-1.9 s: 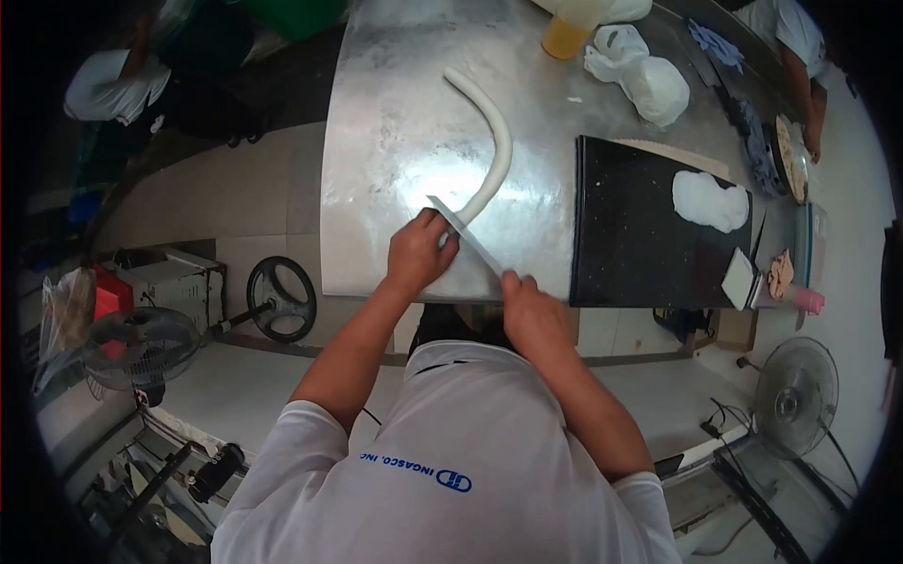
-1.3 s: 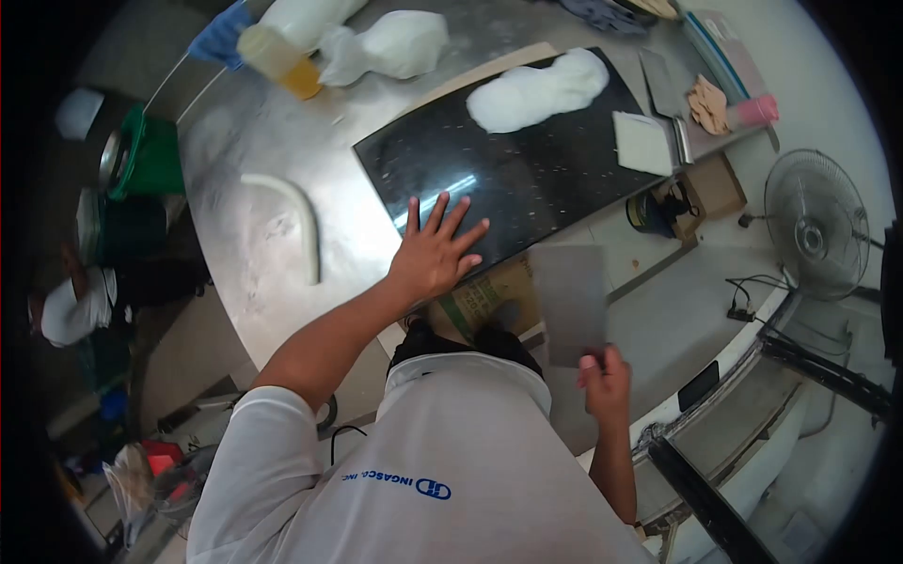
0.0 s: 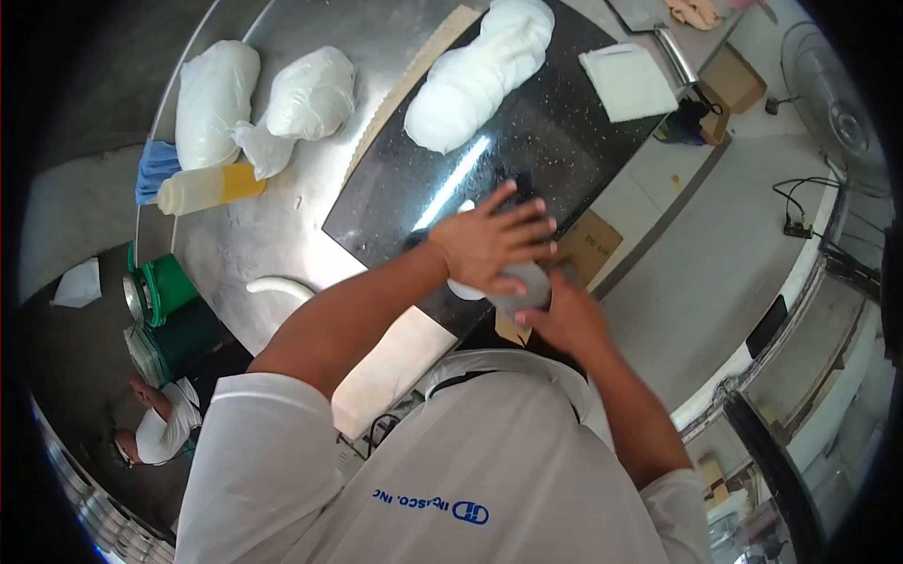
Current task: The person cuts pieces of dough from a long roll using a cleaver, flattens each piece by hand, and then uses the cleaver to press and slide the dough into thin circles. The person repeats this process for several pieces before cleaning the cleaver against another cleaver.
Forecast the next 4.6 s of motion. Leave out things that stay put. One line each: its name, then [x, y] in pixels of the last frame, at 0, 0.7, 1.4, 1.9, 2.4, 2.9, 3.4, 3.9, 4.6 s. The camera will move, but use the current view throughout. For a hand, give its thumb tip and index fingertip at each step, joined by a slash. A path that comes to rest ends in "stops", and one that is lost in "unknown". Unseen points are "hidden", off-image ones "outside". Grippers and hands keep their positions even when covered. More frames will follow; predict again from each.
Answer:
green-handled cleaver: [519, 285] [519, 315] [542, 283] [555, 271] [551, 243] [471, 305] [517, 279] [691, 139] [359, 385]
long dough roll: [289, 286] [289, 286] [289, 286] [289, 286] [289, 286] [289, 286] [289, 286] [289, 286] [295, 320]
small dough piece: [464, 288] [475, 289] [484, 290] [486, 279] [486, 279] [453, 289] [509, 293] hidden hidden
left hand: [520, 290]/[550, 248] [533, 290]/[553, 245] [558, 268]/[575, 223] [572, 253]/[588, 204] [562, 234]/[584, 184] [443, 267]/[442, 227] [503, 261]/[505, 241] [424, 237]/[411, 217] [349, 372]/[340, 369]
right hand: [524, 313]/[552, 276] [526, 330]/[553, 297] [548, 308]/[576, 278] [559, 297]/[585, 256] [552, 275]/[581, 241] [471, 332]/[494, 304] [545, 317]/[557, 291] [678, 190]/[667, 180] [399, 396]/[395, 389]

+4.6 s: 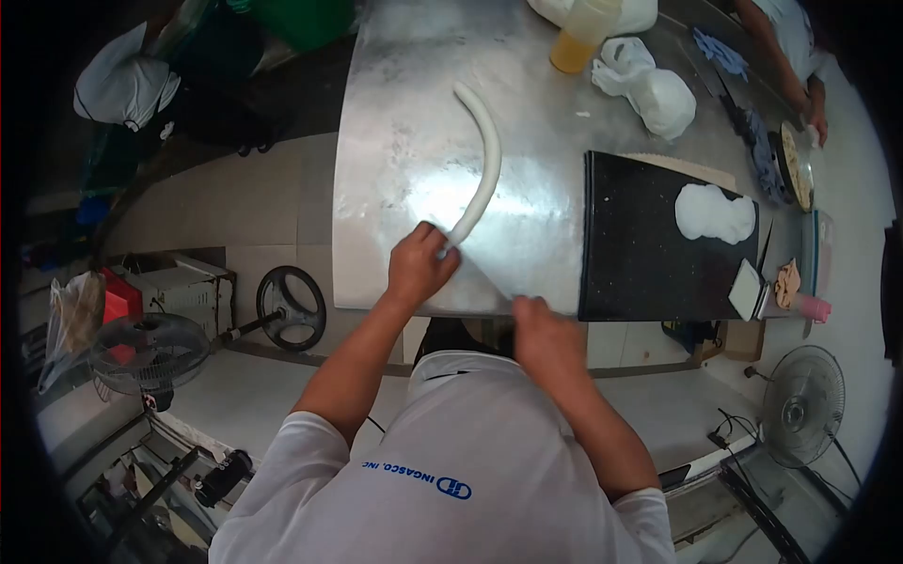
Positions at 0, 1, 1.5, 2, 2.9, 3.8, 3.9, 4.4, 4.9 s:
green-handled cleaver: [480, 269] [751, 310] [608, 331] [625, 333] [624, 345] [615, 331] [645, 325] [614, 289] [626, 313]
small dough piece: [442, 250] hidden hidden hidden [610, 268] [613, 294] [613, 297] [603, 284] [632, 327]
left hand: [454, 246]/[448, 235] [660, 315]/[677, 288] [636, 331]/[659, 314] [636, 339]/[660, 329] [640, 349]/[660, 337] [636, 334]/[658, 320] [658, 326]/[681, 312] [661, 260]/[681, 239] [642, 318]/[652, 307]
right hand: [523, 315]/[524, 307] [733, 325]/[725, 323] [609, 340]/[608, 333] [611, 349]/[630, 341] [611, 359]/[629, 354] [604, 347]/[616, 339] [630, 344]/[643, 340] [591, 315]/[613, 316] [619, 353]/[622, 350]

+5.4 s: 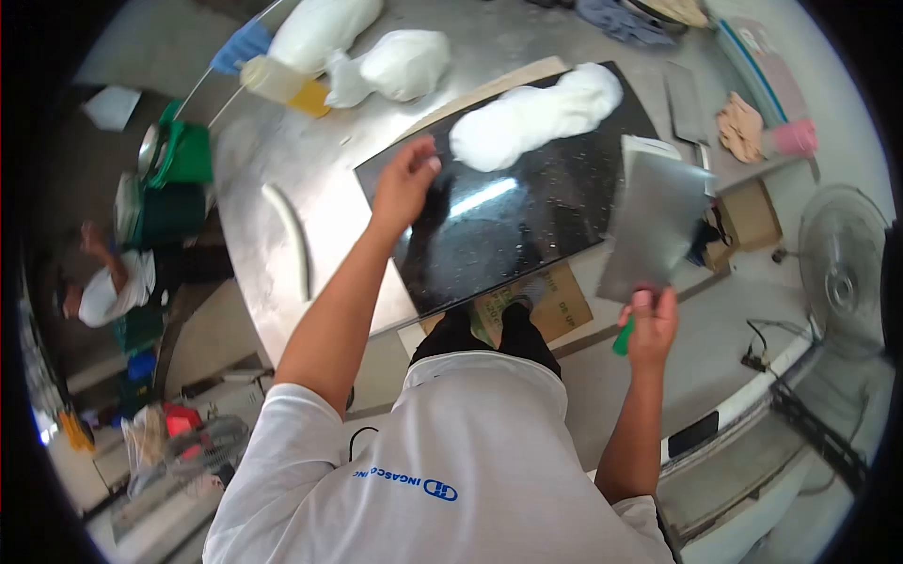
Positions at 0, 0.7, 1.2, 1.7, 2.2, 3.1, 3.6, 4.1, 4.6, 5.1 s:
green-handled cleaver: [653, 230] [325, 299] [376, 324] [680, 248] [592, 308] [650, 177] [648, 166] [654, 160] [640, 168] [640, 168]
pile of dough wrappers: [535, 117] [535, 117] [535, 117] [535, 117] [535, 117] [559, 115] [558, 117] [552, 121] [552, 127] [555, 135]
small dough piece: hidden hidden [294, 291] [361, 280] [450, 268] stops
left hand: [438, 158]/[431, 140] [303, 296]/[295, 293] [296, 276]/[300, 294] [510, 280]/[524, 236] [517, 179]/[533, 143] [572, 87]/[569, 84] [579, 98]/[585, 86] [577, 99]/[575, 90] [578, 99]/[574, 91] [572, 111]/[573, 102]
right hand: [639, 287]/[639, 284] [363, 329]/[369, 319] [413, 357]/[419, 347] [649, 283]/[639, 281] [575, 343]/[572, 350] [641, 220]/[639, 227] [642, 218]/[650, 219] [650, 219]/[661, 215] [605, 73]/[607, 62] [583, 74]/[582, 67]

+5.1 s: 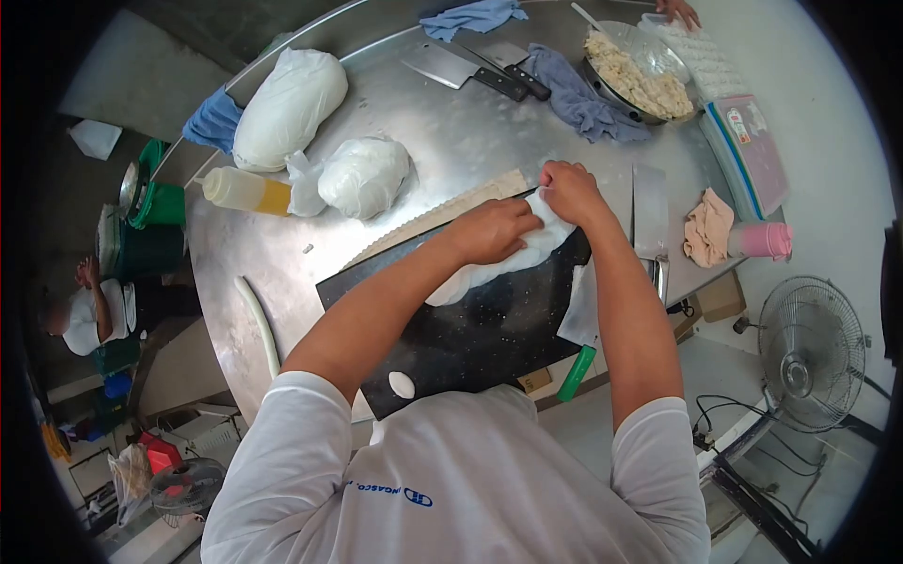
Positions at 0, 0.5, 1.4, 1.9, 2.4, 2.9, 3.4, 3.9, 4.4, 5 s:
green-handled cleaver: [581, 307] [581, 307] [581, 307] [581, 307] [581, 307] [595, 322] [567, 370] [441, 414] [450, 401] [426, 424]
pile of dough wrappers: [509, 252] [499, 261] [335, 346] [174, 212] [193, 215] [193, 215] [193, 215] [193, 215] hidden hidden
left hand: [525, 244]/[527, 235] [487, 255]/[499, 245] [303, 361]/[310, 341] [158, 240]/[170, 227] [387, 379]/[394, 357] [449, 405]/[457, 367] [450, 403]/[464, 364] [468, 397]/[501, 369] [461, 394]/[495, 367] [443, 417]/[475, 394]
right hand: [545, 190]/[546, 181] [541, 206]/[543, 194] [549, 303]/[549, 279] [372, 390]/[378, 374] [448, 428]/[455, 421] [595, 340]/[598, 340] [564, 380]/[559, 382] [451, 414]/[456, 408] [443, 414]/[477, 389] [424, 437]/[456, 414]

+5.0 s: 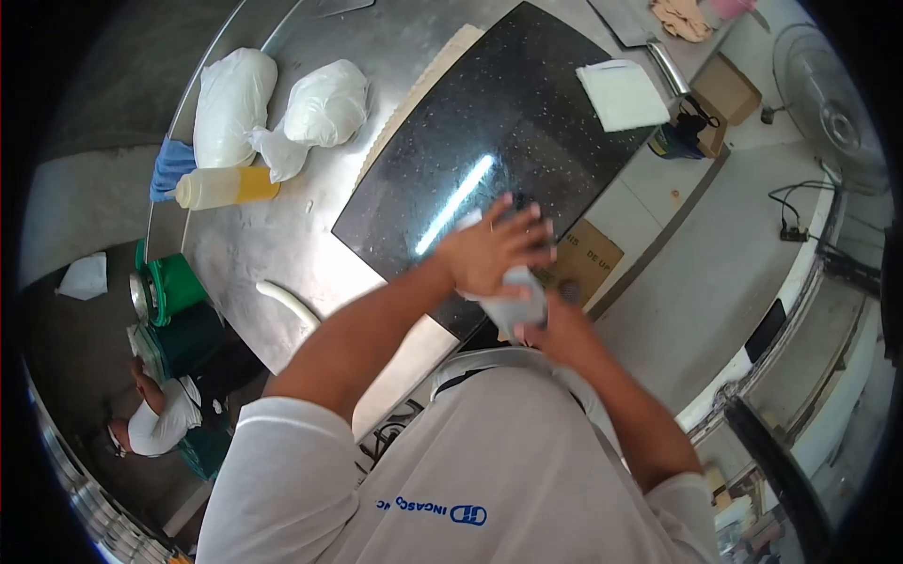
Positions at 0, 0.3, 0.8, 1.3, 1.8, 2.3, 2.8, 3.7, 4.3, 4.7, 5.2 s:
green-handled cleaver: [511, 300] [527, 255] [537, 250] [542, 252] [549, 242] [466, 275] [577, 261] [534, 209] [386, 362] [594, 317] [604, 158]
long dough roll: [291, 302] [291, 302] [291, 302] [291, 302] [291, 302] [291, 302] [291, 302] [306, 318] stops
small dough piece: [475, 274] [475, 274] [475, 274] [475, 274] [475, 274] [470, 284] [585, 221] [536, 40] stops
left hand: [528, 290]/[550, 247] [542, 242]/[557, 194] [555, 236]/[567, 187] [563, 238]/[582, 191] [560, 232]/[584, 185] [455, 267]/[452, 235] [577, 204]/[575, 183] [344, 352]/[328, 359] [324, 370]/[323, 364] [491, 300]/[477, 260] [530, 252]/[523, 201]
right hand: [519, 330]/[542, 290] [536, 289]/[557, 246] [544, 278]/[569, 243] [548, 281]/[574, 249] [553, 270]/[583, 243] [476, 318]/[499, 296] [591, 292]/[598, 276] [545, 266]/[546, 260] [429, 374]/[427, 365] [611, 370]/[616, 356] [611, 196]/[611, 206]

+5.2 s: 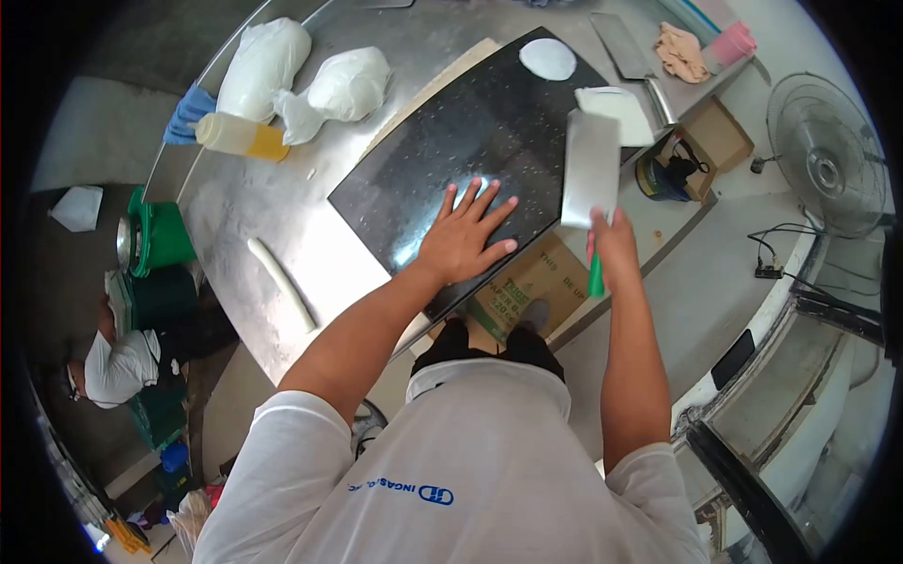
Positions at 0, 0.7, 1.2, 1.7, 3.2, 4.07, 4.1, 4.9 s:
green-handled cleaver: [591, 171] [487, 319] [503, 307] [514, 290] [443, 266] [612, 246] [622, 240] [417, 267]
small dough piece: hidden hidden [443, 246] [448, 245] [438, 273] [572, 83] [560, 66] [448, 102]
left hand: [512, 242]/[512, 196] [487, 315]/[522, 288] [511, 297]/[540, 262] [528, 292]/[549, 254] [422, 230]/[417, 195] [533, 76]/[529, 67] [525, 68]/[520, 59] [317, 325]/[308, 331]
right hand: [593, 204]/[592, 213] [486, 327]/[513, 289] [500, 337]/[533, 309] [517, 320]/[544, 295] [446, 313]/[471, 293] [620, 297]/[626, 288] [628, 293]/[634, 286] [444, 314]/[449, 308]

